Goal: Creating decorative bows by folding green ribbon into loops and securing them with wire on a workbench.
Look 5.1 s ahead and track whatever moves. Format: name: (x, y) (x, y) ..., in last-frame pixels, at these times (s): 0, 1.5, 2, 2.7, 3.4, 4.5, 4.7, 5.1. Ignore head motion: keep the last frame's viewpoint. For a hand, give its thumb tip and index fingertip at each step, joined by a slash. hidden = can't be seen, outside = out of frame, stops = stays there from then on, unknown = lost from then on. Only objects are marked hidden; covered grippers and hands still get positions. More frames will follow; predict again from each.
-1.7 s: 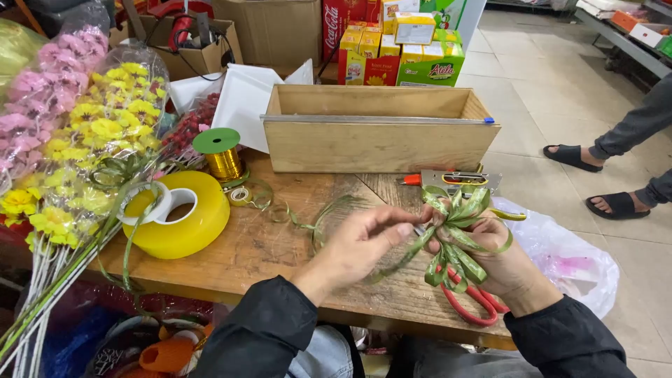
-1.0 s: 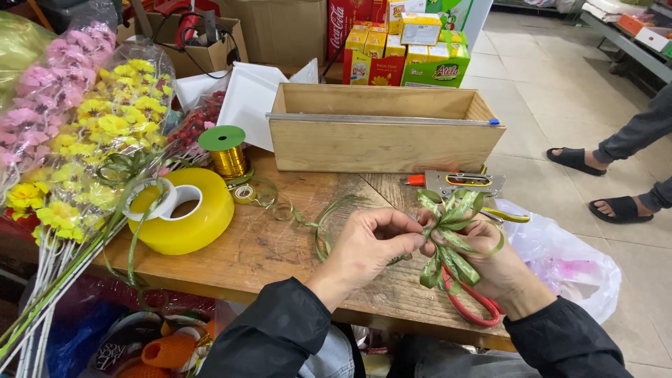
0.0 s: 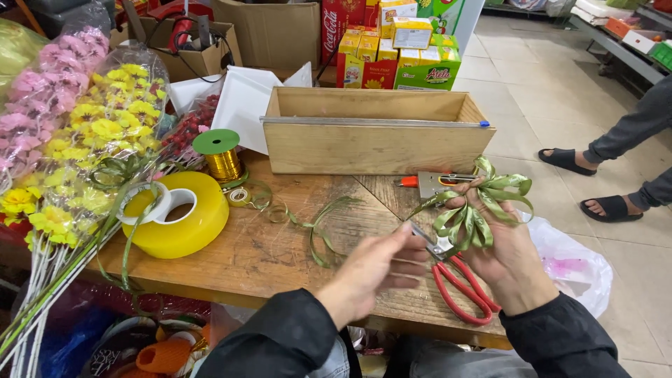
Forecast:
green ribbon bow: (475, 205) (438, 234) (431, 237) (416, 227) (434, 223) (467, 247) (466, 241) (469, 227)
left hand: (409, 229)/(426, 246) (405, 237)/(401, 207) (411, 240)/(408, 207) (390, 241)/(410, 210) (362, 249)/(363, 219) (368, 235)/(395, 228) (383, 238)/(409, 222) (417, 233)/(427, 199)
right hand: (468, 188)/(475, 179) (418, 225)/(417, 218) (413, 234)/(414, 226) (402, 224)/(409, 223) (432, 216)/(444, 202) (458, 255)/(451, 238) (458, 246)/(467, 232) (452, 222)/(447, 207)

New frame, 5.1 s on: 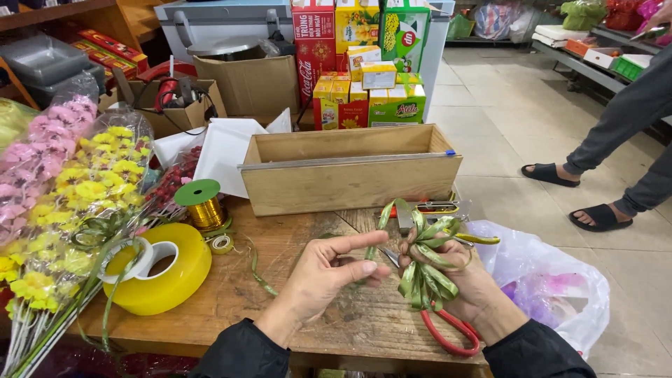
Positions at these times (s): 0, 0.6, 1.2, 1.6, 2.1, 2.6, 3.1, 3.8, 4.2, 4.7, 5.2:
green ribbon bow: (426, 257) (413, 260) (398, 266) (396, 267) (391, 267) (416, 249) (441, 237) (413, 255) (413, 257) (408, 266) (408, 265)
left hand: (375, 268)/(384, 234) (369, 273)/(374, 236) (375, 277)/(377, 235) (377, 279)/(380, 239) (375, 278)/(381, 241) (350, 257)/(349, 225) (369, 253)/(411, 274) (326, 230)/(332, 233) (324, 234)/(332, 235) (353, 255)/(339, 244) (364, 264)/(358, 247)
right hand: (413, 254)/(408, 239) (400, 257)/(396, 249) (386, 260)/(380, 249) (385, 261)/(379, 248) (381, 263)/(387, 255) (409, 239)/(407, 229) (439, 223)/(442, 211) (404, 255)/(403, 240) (399, 254)/(396, 246) (393, 262)/(389, 248) (396, 260)/(391, 249)

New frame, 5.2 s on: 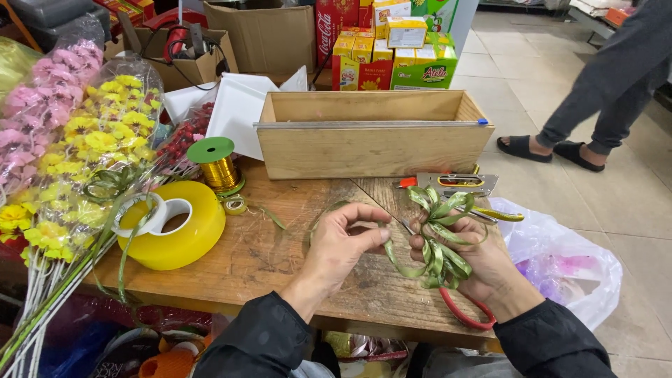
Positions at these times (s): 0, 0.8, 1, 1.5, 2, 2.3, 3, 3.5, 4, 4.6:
green ribbon bow: (438, 236) (426, 242) (425, 243) (418, 234) (424, 233) (429, 232) (410, 234) (419, 224) (407, 238) (415, 225)
left hand: (392, 232)/(385, 214) (410, 251)/(409, 211) (407, 253)/(406, 214) (390, 248)/(401, 217) (377, 240)/(399, 205) (376, 239)/(393, 197) (413, 253)/(400, 234) (403, 243)/(406, 220) (416, 254)/(401, 229) (408, 236)/(402, 224)
right hand: (423, 230)/(418, 218) (413, 237)/(408, 226) (410, 238)/(408, 228) (413, 234)/(407, 218) (413, 238)/(413, 212) (428, 235)/(421, 218) (413, 246)/(408, 228) (436, 224)/(416, 218) (422, 234)/(406, 222) (413, 232)/(413, 212)

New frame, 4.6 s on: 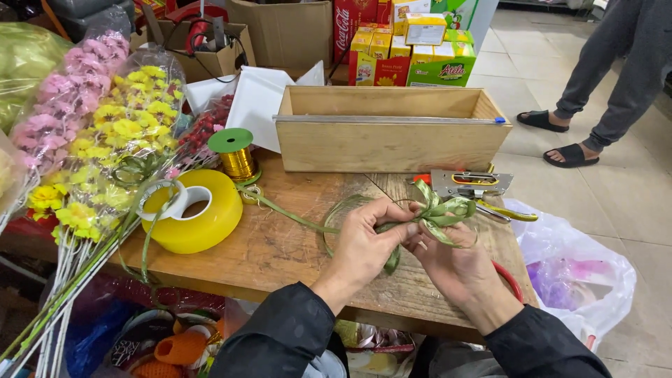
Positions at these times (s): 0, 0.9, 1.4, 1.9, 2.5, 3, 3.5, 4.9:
green ribbon bow: (425, 217) (271, 179) (286, 198) (326, 205) (334, 193) (345, 199) (366, 189) (381, 200)
short green ribbon strip: (336, 210) (333, 218) (335, 217) (357, 204) (361, 207) (374, 252) (373, 254) (386, 256)
left hand: (418, 227)/(413, 216) (269, 176)/(259, 172) (288, 193)/(281, 189) (331, 195)/(324, 194) (334, 186)/(327, 186) (344, 193)/(337, 192) (366, 196)/(359, 185) (383, 207)/(376, 192)
right hand: (423, 224)/(424, 205) (330, 228)/(336, 228) (341, 232)/(347, 233) (372, 210)/(369, 205) (366, 215)/(364, 200) (378, 179)/(376, 172) (367, 197)/(374, 193) (383, 203)/(384, 188)

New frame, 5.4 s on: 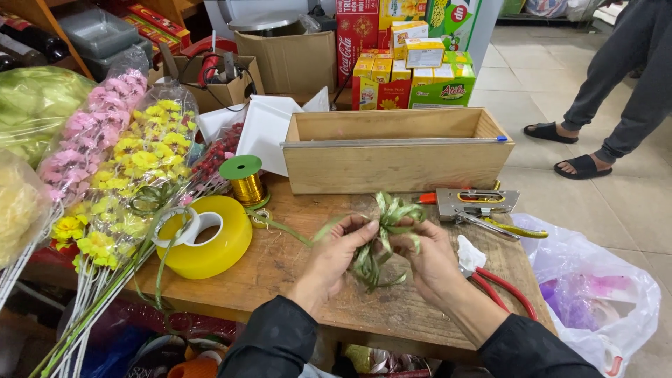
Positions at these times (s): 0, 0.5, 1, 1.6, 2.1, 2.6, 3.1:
green ribbon bow: (382, 233) (387, 240) (383, 244) (379, 261) (386, 274) (387, 303) (382, 317)
short green ribbon strip: (395, 280) (399, 278) (404, 276) (389, 249) (378, 227) (422, 242) (408, 263)
left hand: (379, 224)/(374, 224) (384, 235)/(378, 232) (380, 239)/(375, 234) (385, 237)/(379, 233) (386, 250)/(377, 242) (399, 278)/(388, 272) (402, 303)/(394, 295)
right hand: (386, 237)/(392, 222) (397, 234)/(393, 228) (419, 225)/(412, 196) (392, 250)/(395, 245) (409, 235)/(394, 238) (436, 227)/(432, 234) (410, 258)/(417, 250)

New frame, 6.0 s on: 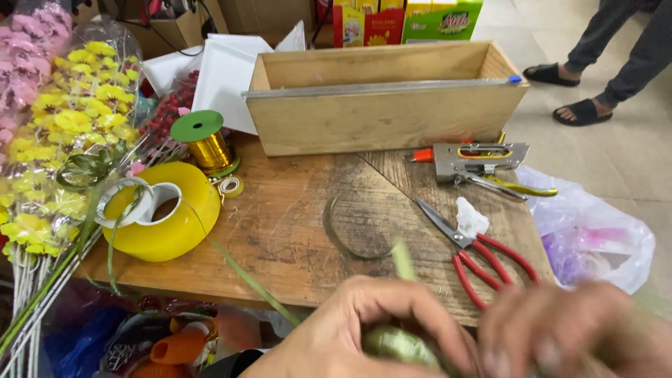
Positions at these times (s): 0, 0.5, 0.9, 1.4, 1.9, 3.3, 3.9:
green ribbon bow: (399, 347) (453, 313) (435, 315) (439, 274) (429, 249) (441, 255) (419, 251)
short green ribbon strip: (404, 265) (500, 222) (452, 234) (458, 211) hidden hidden hidden
left hand: (445, 375)/(458, 359) (421, 273)/(416, 258) (404, 250)/(404, 233) (410, 246)/(422, 236) (416, 250)/(405, 233) (403, 232)/(399, 232) (422, 258)/(412, 233)
right hand: (559, 365)/(562, 360) (492, 261)/(481, 256) (454, 269)/(452, 266) (459, 229)/(465, 229) (471, 214)/(437, 204) (431, 242)/(431, 243) (422, 246)/(415, 241)

